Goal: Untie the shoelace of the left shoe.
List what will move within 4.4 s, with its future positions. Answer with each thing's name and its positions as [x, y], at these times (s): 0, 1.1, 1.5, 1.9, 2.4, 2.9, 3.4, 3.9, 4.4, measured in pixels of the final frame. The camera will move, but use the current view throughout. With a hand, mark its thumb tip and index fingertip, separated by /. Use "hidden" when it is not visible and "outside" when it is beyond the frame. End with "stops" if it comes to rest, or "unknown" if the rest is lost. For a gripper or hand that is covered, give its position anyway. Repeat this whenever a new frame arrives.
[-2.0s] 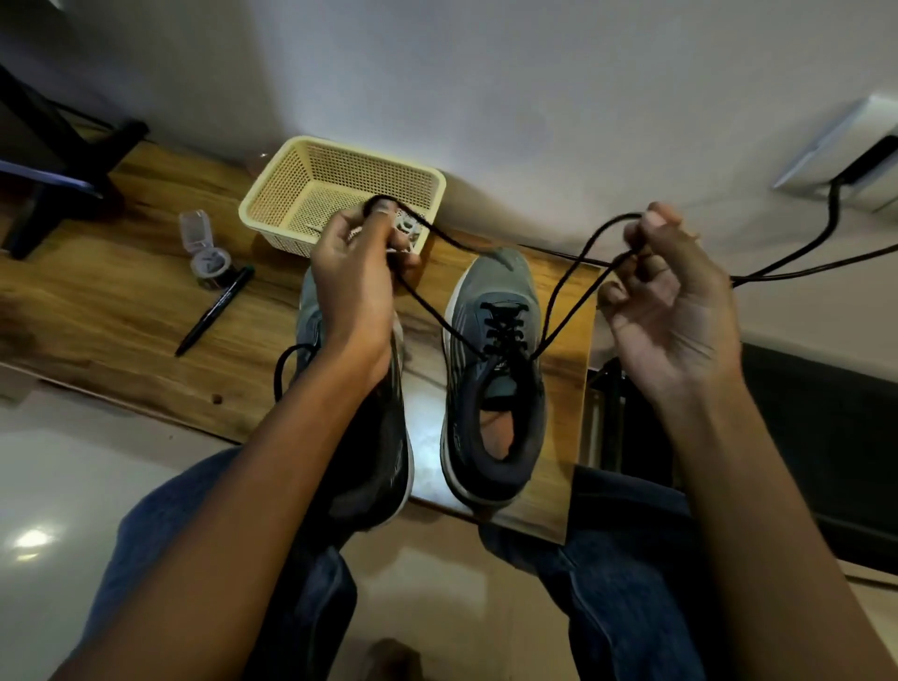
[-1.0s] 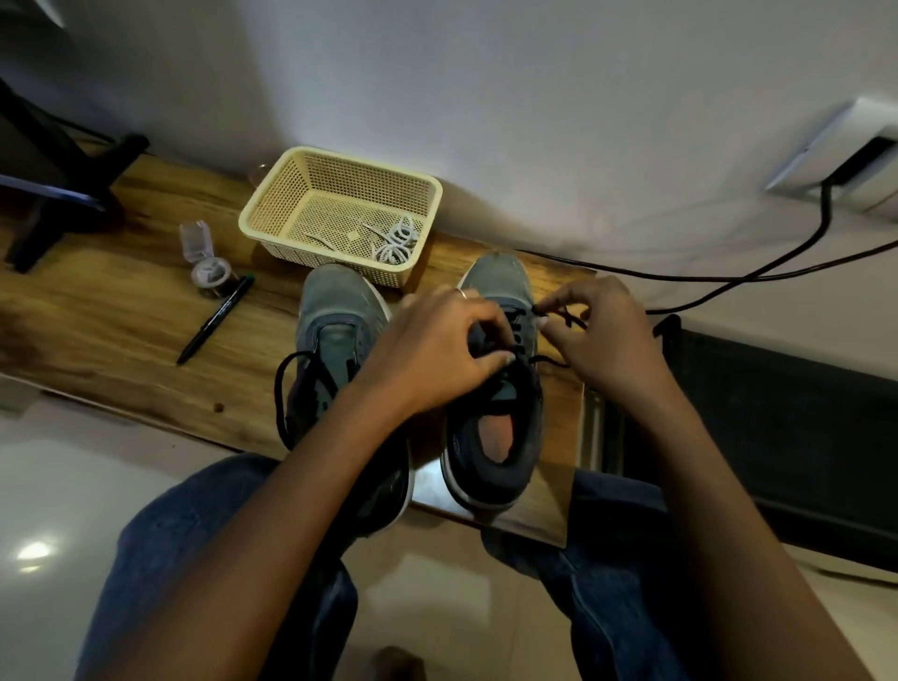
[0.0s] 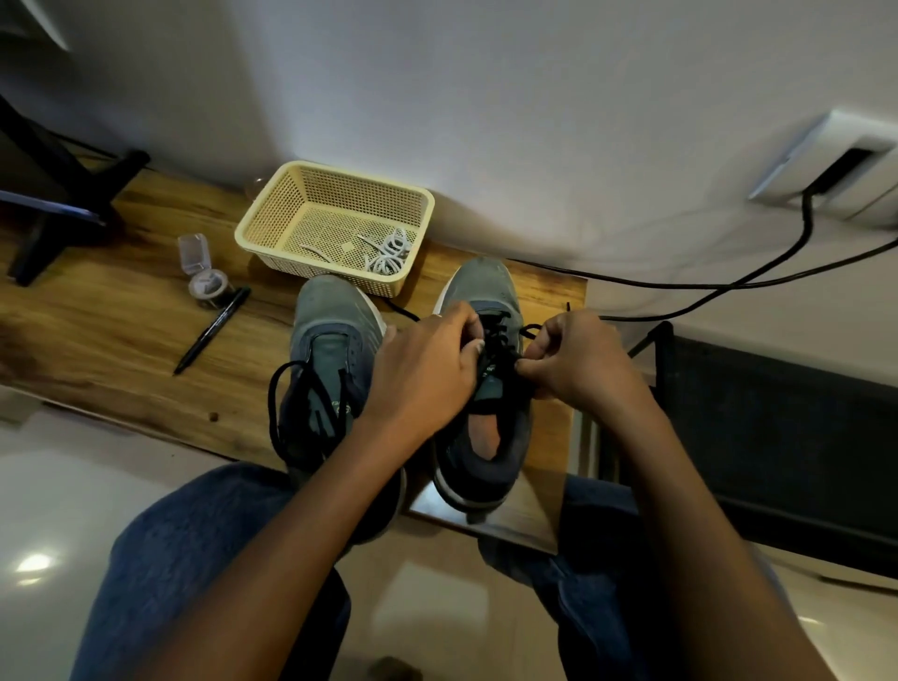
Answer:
left hand: [480, 332]/[478, 326] [506, 339]/[501, 335] [495, 333]/[495, 290] [506, 345]/[496, 333] [513, 363]/[509, 328] [479, 314]/[474, 300] [498, 323]/[490, 319] [509, 339]/[505, 328] [511, 349]/[504, 312]

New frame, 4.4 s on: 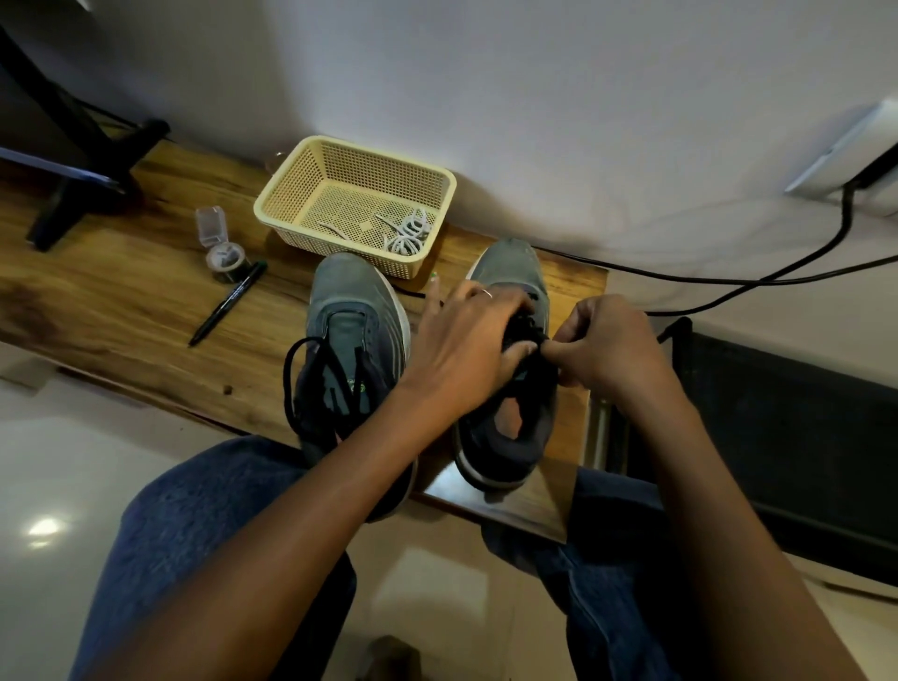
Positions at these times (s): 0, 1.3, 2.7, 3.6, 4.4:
black shoelace: [526, 333] [510, 322] [514, 323] [525, 317] [519, 320]
left hand: [532, 334]/[525, 296] [520, 345]/[494, 305] [511, 341]/[498, 324] [505, 345]/[496, 319] [507, 346]/[496, 316]
right hand: [541, 344]/[556, 346] [515, 335]/[525, 326] [496, 335]/[521, 335] [559, 305]/[568, 290] [514, 341]/[530, 307]

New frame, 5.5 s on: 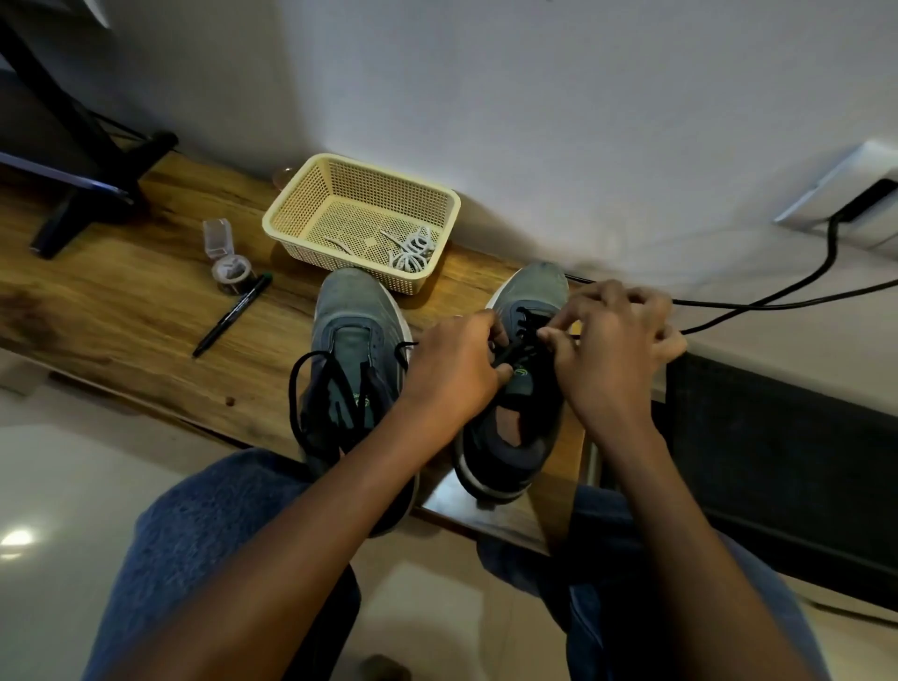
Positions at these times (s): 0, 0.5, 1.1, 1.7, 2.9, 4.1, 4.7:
black shoelace: [526, 340] [519, 341] [517, 340] [522, 343] [551, 342] stops
left hand: [513, 365]/[506, 339] [516, 367]/[504, 339] [514, 366]/[503, 340] [516, 367]/[502, 347] [544, 333]/[541, 326] [551, 339]/[552, 329] [560, 352]/[557, 321]
right hand: [547, 325]/[551, 326] [524, 347]/[532, 339] [519, 349]/[527, 343] [519, 364]/[528, 365] [553, 359]/[565, 339] [558, 358]/[563, 349] [557, 357]/[574, 334]

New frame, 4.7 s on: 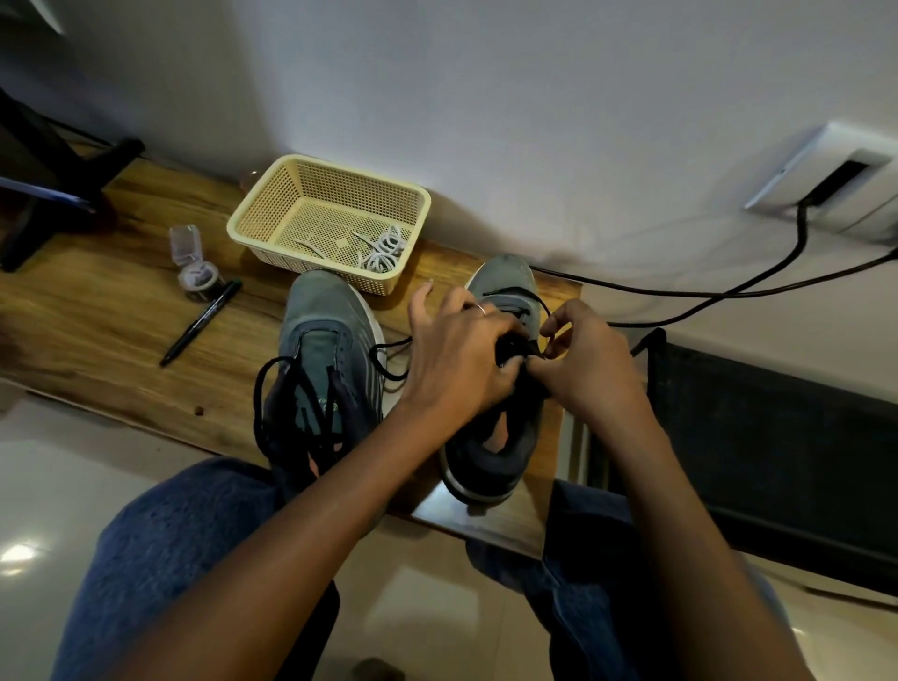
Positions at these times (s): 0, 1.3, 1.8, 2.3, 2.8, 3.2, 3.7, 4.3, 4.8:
left hand: [528, 348]/[525, 317] [525, 332]/[514, 324] [530, 351]/[527, 317] [507, 323]/[500, 296] [490, 291]/[482, 277] [519, 331]/[514, 323] [489, 320]/[469, 291] [511, 346]/[495, 323] [497, 338]/[488, 320]
right hand: [525, 353]/[541, 329] [528, 359]/[534, 327] [527, 358]/[531, 328] [526, 356]/[530, 329] [527, 358]/[541, 321] [522, 357]/[539, 315] [527, 354]/[535, 325] [514, 340]/[518, 336] [515, 344]/[509, 325]

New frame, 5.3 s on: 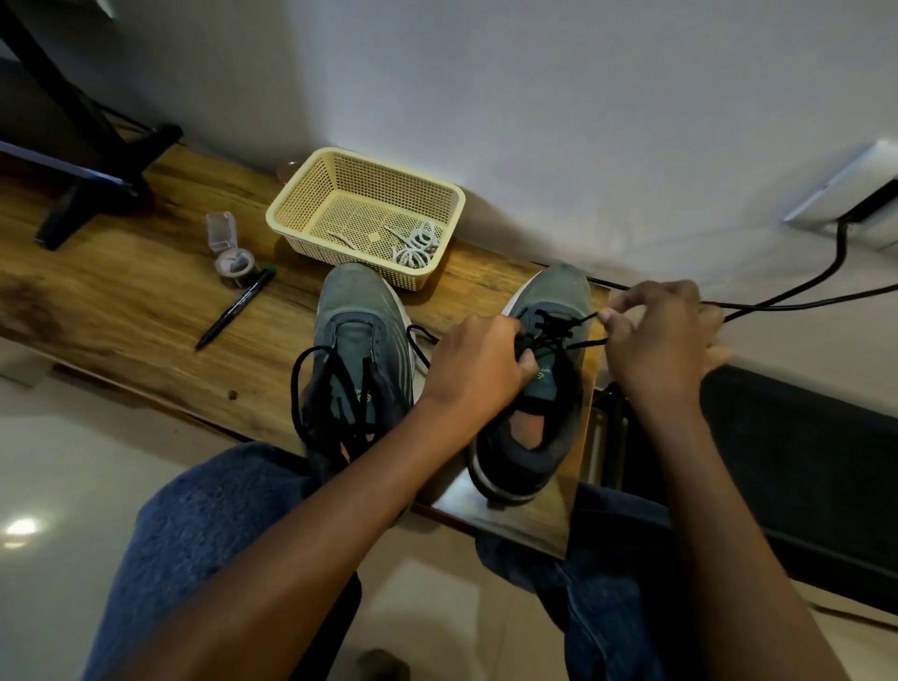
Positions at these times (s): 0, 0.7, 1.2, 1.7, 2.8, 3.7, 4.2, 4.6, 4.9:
black shoelace: [551, 333] [553, 332] [543, 336] [539, 338] [545, 336] [543, 333] [550, 343] [546, 350] [544, 352]
left hand: [532, 339]/[524, 321] [530, 337]/[521, 325] [532, 339]/[522, 329] [535, 338]/[523, 327] [533, 336]/[523, 327] [528, 343]/[525, 301] [535, 349]/[536, 313] [538, 344]/[544, 309] [531, 345]/[537, 329]
right hand: [609, 306]/[613, 303] [617, 298]/[627, 295] [560, 313]/[565, 310] [537, 348]/[548, 328] [543, 336]/[556, 313] [592, 329]/[599, 317] [550, 368]/[558, 344] [550, 377]/[549, 356] [551, 379]/[552, 360]

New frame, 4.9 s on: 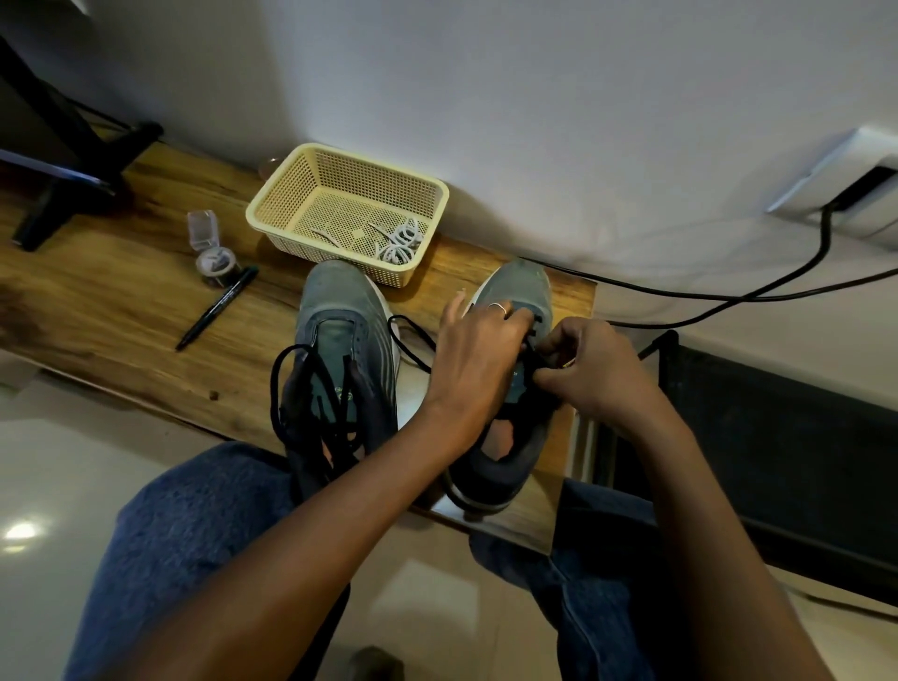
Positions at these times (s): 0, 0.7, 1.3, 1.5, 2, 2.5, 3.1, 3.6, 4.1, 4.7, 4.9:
black shoelace: [528, 347] [529, 346] [527, 346] [522, 344] [522, 326] [525, 340] [522, 345] [513, 330] [528, 342] stops
left hand: [514, 340]/[520, 324] [532, 328]/[528, 322] [528, 345]/[537, 314] [518, 333]/[518, 324] [534, 325]/[533, 294] [510, 328]/[513, 323] [528, 348]/[525, 307] [482, 278]/[473, 273] [526, 339]/[525, 322] [531, 350]/[536, 305] [528, 347]/[527, 336]
right hand: [533, 374]/[534, 355] [536, 374]/[543, 358] [538, 366]/[543, 361] [532, 371]/[541, 360] [540, 374]/[552, 366] [538, 373]/[549, 366] [531, 362]/[548, 364] [549, 364]/[561, 367] [535, 363]/[548, 366] stops

